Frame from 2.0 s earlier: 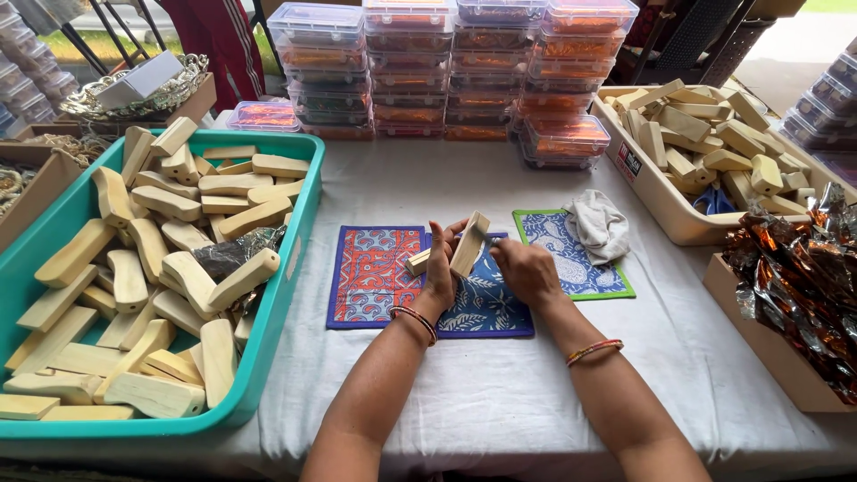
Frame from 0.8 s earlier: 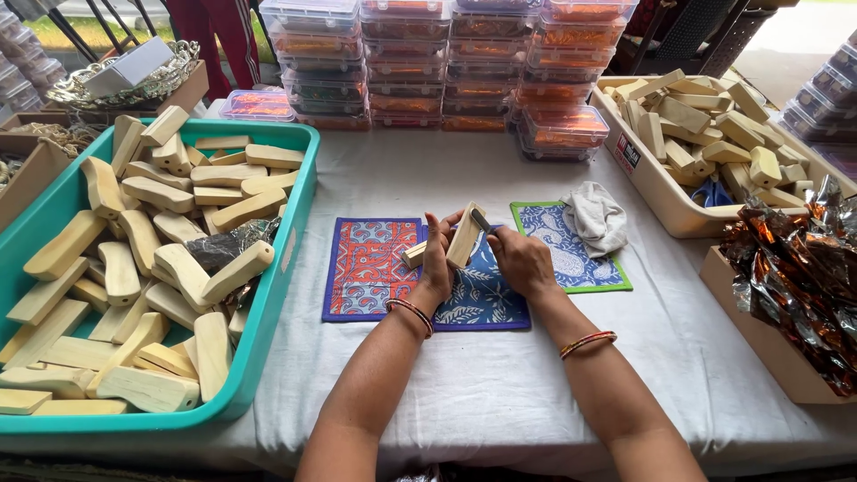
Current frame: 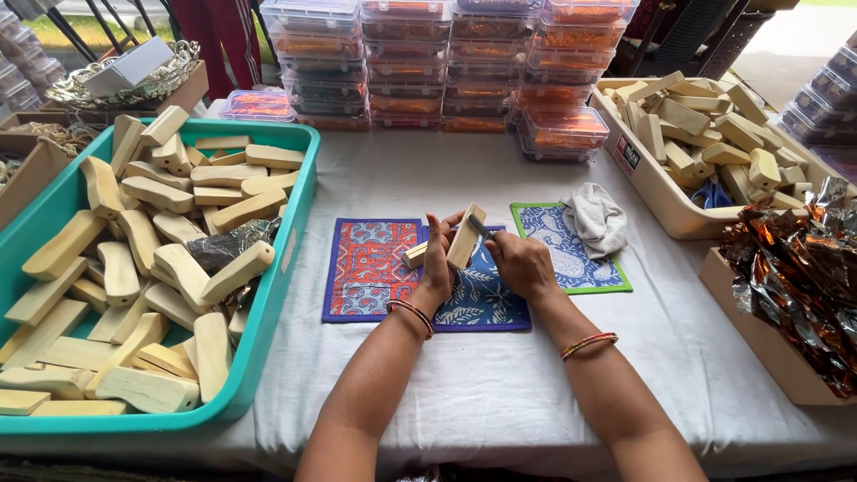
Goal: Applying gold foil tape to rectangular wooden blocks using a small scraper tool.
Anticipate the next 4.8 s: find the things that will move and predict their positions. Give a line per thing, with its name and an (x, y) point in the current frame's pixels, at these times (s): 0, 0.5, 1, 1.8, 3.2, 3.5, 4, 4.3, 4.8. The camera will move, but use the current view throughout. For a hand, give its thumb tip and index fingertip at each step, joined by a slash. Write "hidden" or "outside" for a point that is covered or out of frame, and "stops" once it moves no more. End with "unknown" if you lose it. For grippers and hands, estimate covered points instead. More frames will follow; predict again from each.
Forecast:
pale rectangular wooden block: (466, 237) (467, 235) (467, 238) (470, 240) (422, 232) (435, 235) (459, 250) stops
pale rectangular wooden block: (415, 254) (415, 254) (415, 254) (415, 254) (472, 281) (492, 247) (474, 249) stops
small dark flat scraper tool: (482, 229) (482, 227) (487, 230) (493, 220) (471, 245) (500, 224) (468, 259) stops
left hand: (426, 215)/(465, 210) (427, 215)/(466, 211) (427, 215)/(470, 212) (454, 223)/(470, 214) (408, 216)/(420, 209) (413, 212)/(433, 208) (444, 222)/(465, 214) (443, 221)/(468, 213) (434, 221)/(459, 209)
right hand: (485, 241)/(499, 250) (485, 239)/(499, 247) (488, 237)/(500, 245) (500, 231)/(507, 240) (473, 269)/(489, 257) (485, 254)/(506, 248) (475, 265)/(492, 268) (471, 262)/(487, 257) (471, 258)/(494, 258)

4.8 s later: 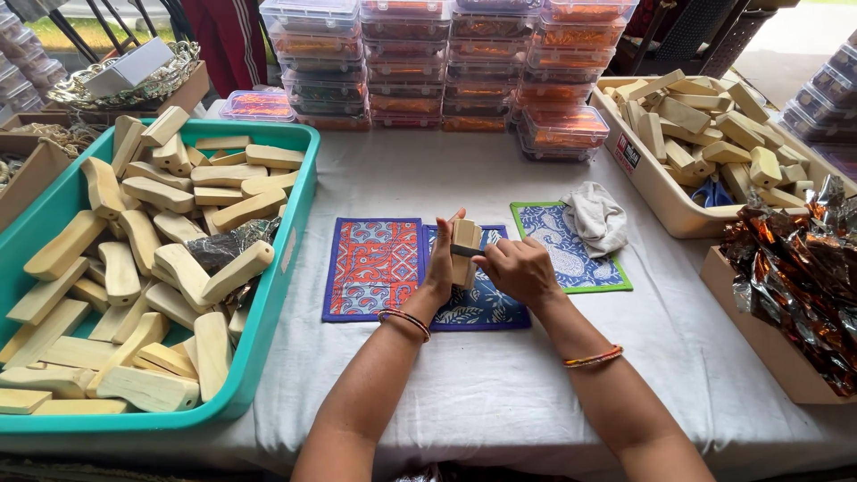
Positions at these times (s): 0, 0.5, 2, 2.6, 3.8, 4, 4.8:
small dark flat scraper tool: (470, 252) (463, 265) (474, 245) (471, 247) (465, 264) (480, 237) (481, 233)
right hand: (472, 257)/(495, 258) (468, 269)/(491, 271) (480, 257)/(502, 264) (476, 252)/(497, 261) (472, 269)/(493, 272) (484, 246)/(505, 258) (481, 242)/(501, 255)

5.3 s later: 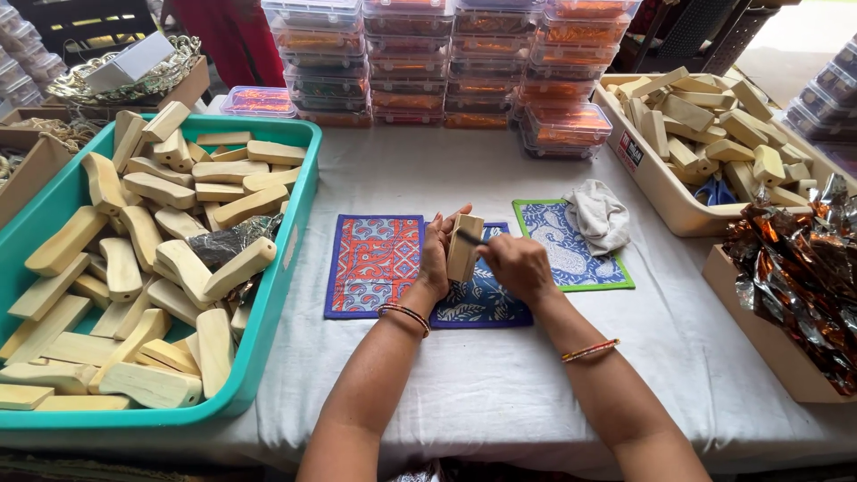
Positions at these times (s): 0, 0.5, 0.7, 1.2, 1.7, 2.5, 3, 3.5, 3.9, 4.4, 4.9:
small dark flat scraper tool: (473, 238) (470, 245) (485, 229) (466, 246) (463, 260) (484, 236) (481, 237) (480, 234) (480, 225) (466, 245) (478, 231)
left hand: (436, 216)/(471, 206) (437, 215)/(472, 207) (442, 215)/(474, 206) (443, 223)/(459, 203) (449, 225)/(459, 205) (448, 223)/(456, 201) (454, 223)/(471, 207) (455, 225)/(469, 217) (455, 217)/(475, 218) (442, 214)/(467, 216) (450, 223)/(464, 212)
right hand: (478, 247)/(496, 256) (475, 255)/(492, 261) (487, 236)/(501, 239) (473, 256)/(490, 261) (463, 269)/(487, 269) (489, 245)/(503, 251) (483, 247)/(501, 254) (481, 243)/(495, 245) (489, 237)/(489, 225) (478, 255)/(487, 253) (486, 241)/(494, 233)

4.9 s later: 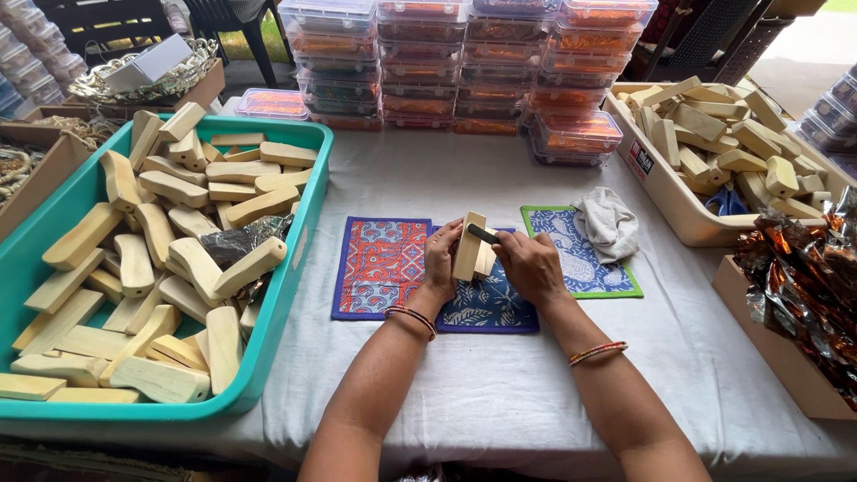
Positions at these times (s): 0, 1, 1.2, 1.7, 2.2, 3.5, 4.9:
pale rectangular wooden block: (469, 246) (470, 243) (471, 243) (468, 242) (469, 242) (434, 232) (433, 242)
pale rectangular wooden block: (486, 254) (486, 254) (486, 254) (486, 254) (486, 254) (486, 254) (477, 239)
small dark flat scraper tool: (483, 234) (462, 262) (493, 231) (483, 233) (483, 231) (503, 216) (494, 224)
left hand: (456, 226)/(470, 216) (458, 224)/(472, 217) (459, 223)/(474, 218) (457, 223)/(471, 219) (457, 222)/(471, 219) (493, 254)/(456, 240) (442, 223)/(483, 219)
right hand: (492, 244)/(500, 237) (471, 271)/(483, 265) (499, 241)/(507, 238) (491, 243)/(499, 242) (490, 242)/(499, 243) (512, 226)/(517, 240) (498, 235)/(511, 248)

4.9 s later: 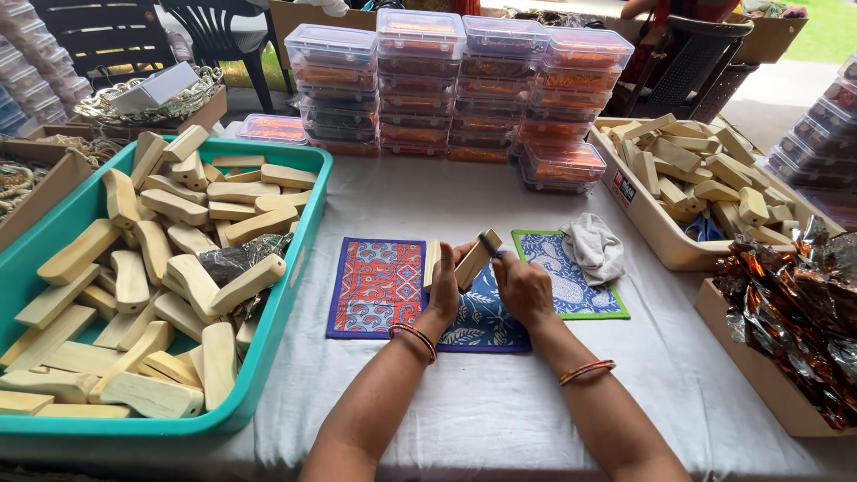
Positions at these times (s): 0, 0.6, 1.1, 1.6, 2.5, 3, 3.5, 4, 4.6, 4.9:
small dark flat scraper tool: (490, 248) (472, 278) (476, 271) (485, 258) (472, 271) (486, 252) (478, 254) (474, 271) (485, 251) (487, 251)
right hand: (493, 259)/(505, 272) (477, 286)/(495, 290) (481, 279)/(498, 286) (490, 268)/(502, 278) (474, 282)/(492, 286) (491, 262)/(502, 267) (484, 264)/(499, 275) (475, 280)/(494, 284) (489, 263)/(503, 273) (491, 261)/(502, 268)

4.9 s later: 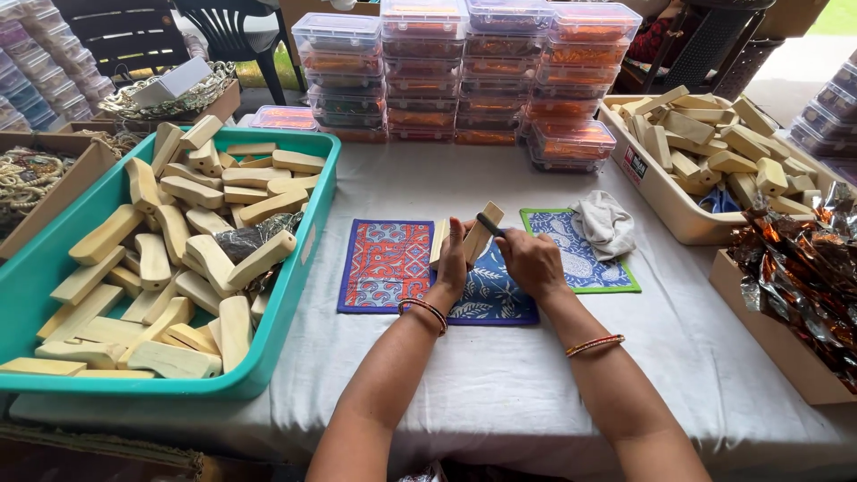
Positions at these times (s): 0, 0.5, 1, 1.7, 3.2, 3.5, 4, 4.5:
pale rectangular wooden block: (438, 240) (438, 240) (438, 240) (438, 240) (476, 233) (468, 226) (476, 235) (482, 258)
pale rectangular wooden block: (481, 232) (481, 232) (482, 234) (485, 238) (493, 275) (493, 275) (485, 259) (493, 267)
small dark flat scraper tool: (491, 226) (490, 226) (490, 230) (485, 245) (491, 238) hidden hidden hidden
left hand: (449, 220)/(481, 223) (450, 223)/(481, 223) (451, 224)/(482, 226) (454, 228)/(485, 231) (465, 227)/(476, 221) (472, 227)/(466, 204) (466, 227)/(469, 217) (485, 272)/(483, 250)
right hand: (495, 236)/(507, 243) (497, 238)/(509, 247) (495, 239)/(509, 251) (492, 252)/(509, 261) (495, 249)/(511, 259) (532, 237)/(540, 232) (490, 265)/(495, 251) (493, 283)/(499, 257)

